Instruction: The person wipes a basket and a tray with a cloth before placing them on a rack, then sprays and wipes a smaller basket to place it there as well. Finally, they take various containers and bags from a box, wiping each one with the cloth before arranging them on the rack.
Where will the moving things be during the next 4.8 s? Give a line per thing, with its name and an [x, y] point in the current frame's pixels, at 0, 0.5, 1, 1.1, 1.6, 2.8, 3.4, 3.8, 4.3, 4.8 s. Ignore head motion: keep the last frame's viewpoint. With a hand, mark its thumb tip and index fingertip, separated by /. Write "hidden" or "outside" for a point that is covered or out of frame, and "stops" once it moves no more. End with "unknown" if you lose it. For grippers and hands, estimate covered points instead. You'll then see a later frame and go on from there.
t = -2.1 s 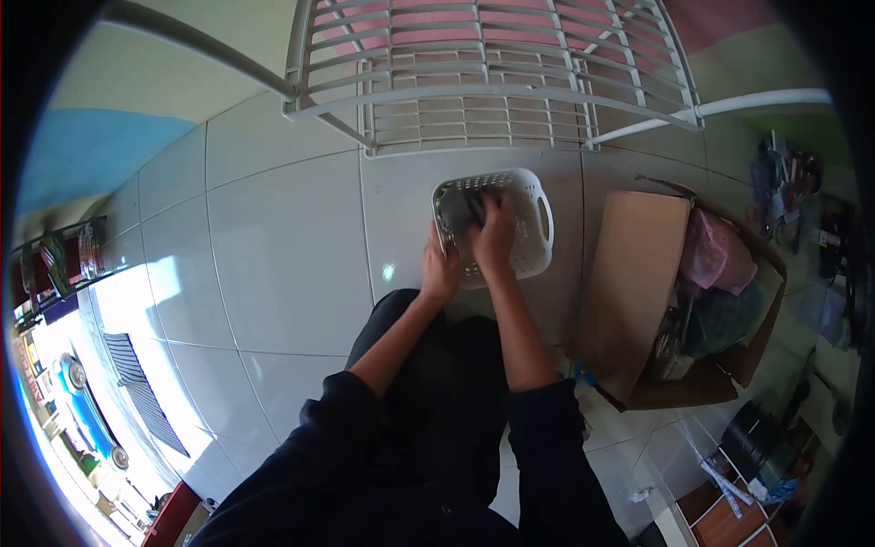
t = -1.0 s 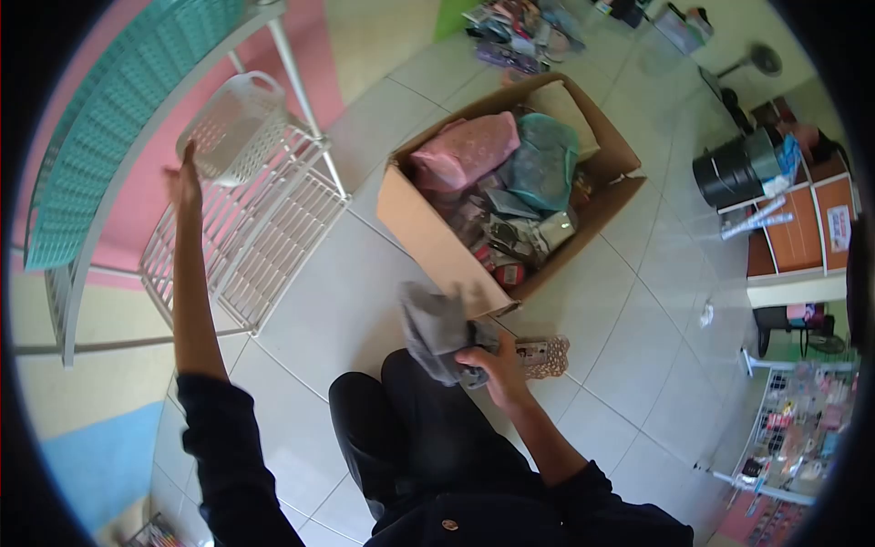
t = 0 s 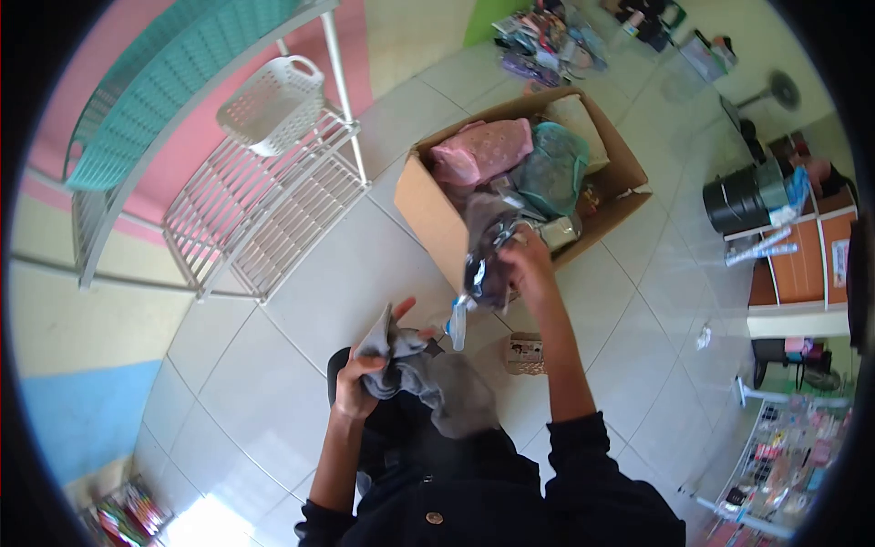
gray cleaning cloth: [427, 376] [411, 402] [522, 407] [420, 398] [395, 402] [402, 400] [402, 399] [405, 399] [512, 288] [510, 290]
black item in clear packet: [489, 257] [351, 312] [368, 372] [373, 356] [370, 360] [264, 105] [271, 81] [266, 81] [262, 88] [262, 88]
clear spray bottle with blue and white nozzle: [455, 321] [455, 321] [455, 321] [455, 321] [455, 321] [455, 321] [455, 321] [455, 321] [455, 321] [442, 309]
left hand: [384, 361]/[410, 313] [349, 367]/[361, 328] [364, 402]/[346, 361] [383, 409]/[376, 375] [384, 414]/[394, 381] [227, 88]/[226, 80] [261, 63]/[247, 57] [263, 74]/[222, 62] [389, 296]/[369, 260] [448, 324]/[436, 302]
right hand: [503, 251]/[501, 230] [433, 417]/[441, 362] [516, 343]/[502, 311] [427, 368]/[438, 322] [422, 407]/[399, 387] [406, 392]/[389, 388] [410, 391]/[390, 392] [412, 390]/[393, 394] [528, 273]/[531, 264] [486, 254]/[503, 231]

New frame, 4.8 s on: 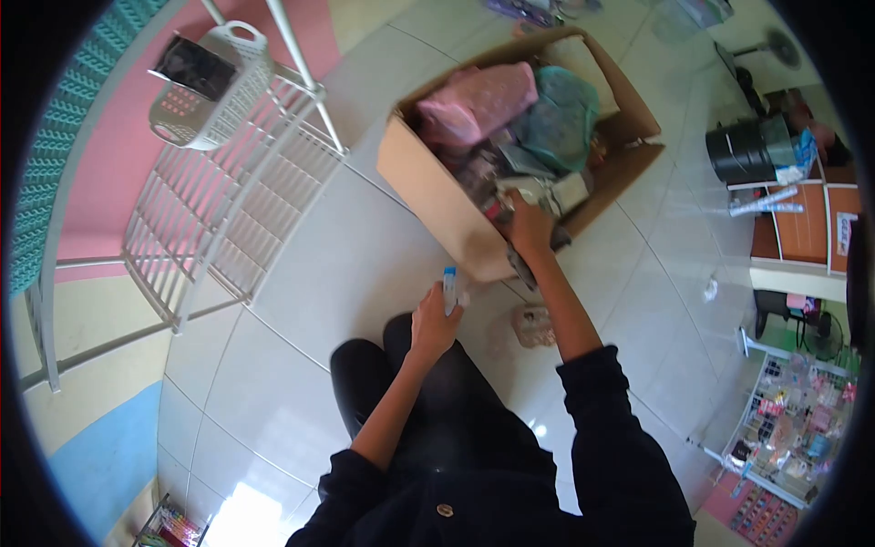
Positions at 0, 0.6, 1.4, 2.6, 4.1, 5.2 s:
gray cleaning cloth: [522, 263] [518, 259] [526, 268] outside [373, 292] [426, 284]
clear spray bottle with blue and white nozzle: [448, 294] [263, 364] [251, 366] stops
white packet with heart design: [521, 194] [528, 197] [533, 193] [511, 309] [343, 298] [354, 333]
left hand: [457, 310]/[440, 285] [268, 384]/[255, 369] [259, 382]/[248, 375] [136, 385]/[127, 401] [344, 305]/[305, 263] [318, 350]/[342, 311]
right hand: [492, 223]/[510, 195] [494, 229]/[512, 196] [494, 230]/[515, 195] outside [364, 280]/[354, 236] [384, 252]/[374, 243]

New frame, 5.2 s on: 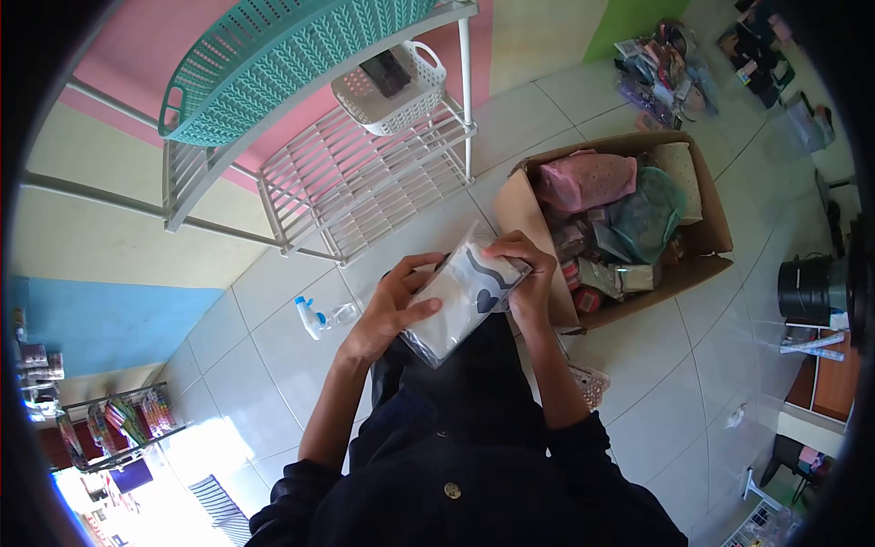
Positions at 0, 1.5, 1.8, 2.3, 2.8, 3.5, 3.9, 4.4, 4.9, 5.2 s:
gray cleaning cloth: [509, 290] [461, 317] [569, 308] [616, 312] [594, 316] [466, 264] [486, 337] [464, 335] stops
white packet with heart design: [458, 294] [391, 72] [389, 77] [389, 77] [389, 77] [389, 77] [389, 77] [389, 77] hidden hidden
pale green item in clear packet: [599, 278] [599, 278] [599, 278] [593, 270] [576, 274] [436, 197] [462, 267] [368, 110] [381, 78] [375, 79]
left hand: [431, 295]/[450, 283] [387, 79]/[379, 76] [368, 73]/[346, 66] [416, 250]/[396, 210] [540, 299]/[544, 238] [433, 227]/[432, 200] [420, 284]/[468, 261] [352, 109]/[341, 96] [388, 82]/[364, 74] [393, 88]/[370, 81]
right hand: [490, 260]/[487, 250] [448, 308]/[445, 302] [584, 286]/[579, 288] [589, 283]/[594, 273] [602, 266]/[595, 267] [482, 242]/[480, 205] [472, 291]/[466, 280] [447, 312]/[439, 299] [446, 317]/[438, 319] [444, 314]/[436, 310]

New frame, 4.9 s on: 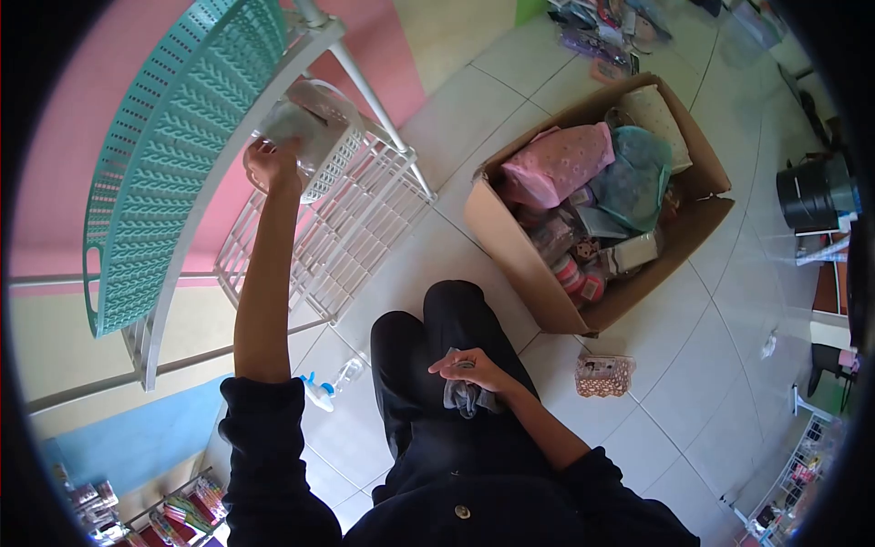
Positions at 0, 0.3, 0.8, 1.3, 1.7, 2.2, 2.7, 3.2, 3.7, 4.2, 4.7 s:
gray cleaning cloth: [466, 392] [466, 391] [419, 165] [416, 181] [417, 184] [414, 196] [638, 315] [654, 284] [573, 322] [464, 338] [478, 328]
pale green item in clear packet: [294, 131] [292, 130] [312, 117] [308, 117] [310, 117] [306, 111] [295, 124] stops
white packet with heart design: [632, 253] [632, 253] [632, 253] [632, 253] [632, 253] [632, 253] [633, 252] [637, 249] [542, 283] [446, 301] [426, 355]
left hand: [300, 135]/[273, 135] [311, 136]/[287, 136] [300, 106]/[282, 95] [292, 92]/[246, 77] [302, 88]/[260, 81] [320, 114]/[287, 72] [344, 279]/[300, 250] [405, 360]/[376, 328] [420, 352]/[439, 334] [451, 349]/[432, 304] [403, 366]/[410, 320]
right hand: [443, 373]/[437, 374] [440, 371]/[431, 367] [331, 171]/[329, 138] [332, 170]/[334, 151] [335, 165]/[337, 149] [337, 176]/[336, 141] [625, 273]/[630, 260] [621, 269]/[615, 266] [561, 325]/[563, 320] [451, 318]/[461, 276] [457, 321]/[450, 280]

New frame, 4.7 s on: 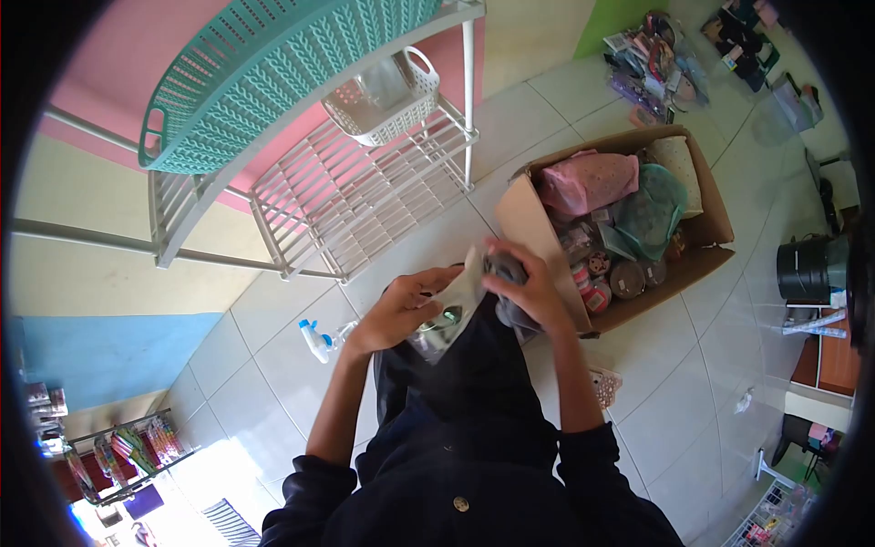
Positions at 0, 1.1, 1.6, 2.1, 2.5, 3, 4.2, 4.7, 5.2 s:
gray cleaning cloth: [511, 287] [457, 354] [469, 350] [625, 288] [627, 282] [538, 291] [498, 355] [459, 304] [476, 341]
white packet with heart design: [450, 312] hidden [373, 71] [389, 79] stops
blue-gray item in clear packet: [617, 242] [617, 242] [617, 242] [612, 238] [626, 239] [488, 294] [453, 295] [433, 259] [363, 140]
left hand: [441, 304]/[457, 263] [356, 79]/[347, 71] [373, 88]/[345, 80] [386, 171]/[383, 159] [433, 281]/[424, 252] [481, 279]/[489, 269] [430, 318]/[429, 279] [444, 302]/[437, 265] [363, 154]/[361, 145]
right hand: [494, 277]/[497, 239] [441, 331]/[439, 327] [457, 321]/[452, 321] [612, 264]/[616, 246] [633, 249]/[640, 242] [541, 257]/[544, 234] [475, 309]/[466, 297] [447, 305]/[457, 268] [459, 318]/[461, 301]

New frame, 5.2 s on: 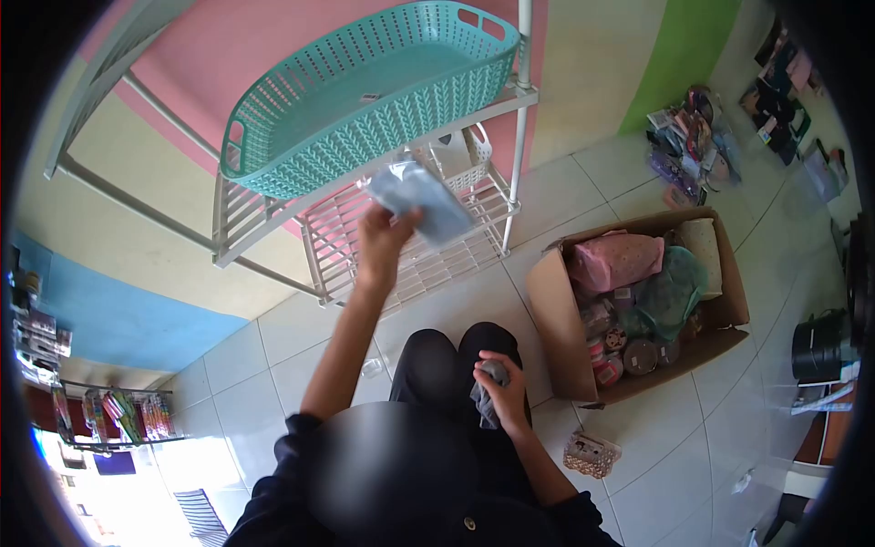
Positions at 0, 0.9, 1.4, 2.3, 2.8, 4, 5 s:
gray cleaning cloth: [488, 394] [487, 396] [605, 378] [671, 366] [569, 315] [475, 400] [460, 429]
blue-gray item in clear packet: [420, 200] [448, 154] stops
slime jar with yellow label: [640, 357] [640, 357] [640, 357] [643, 339] [505, 358] [440, 367] [157, 225]
left hand: [418, 211]/[417, 203] [438, 157]/[411, 131] [426, 146]/[396, 123] [473, 330]/[461, 293] [493, 352]/[506, 327] [449, 398]/[404, 315] [144, 237]/[148, 216]
right hand: [476, 371]/[481, 357] [476, 378]/[480, 367] [611, 346]/[607, 351] [653, 365]/[666, 323] [536, 290]/[530, 248] [504, 343]/[465, 327] [475, 397]/[450, 390]

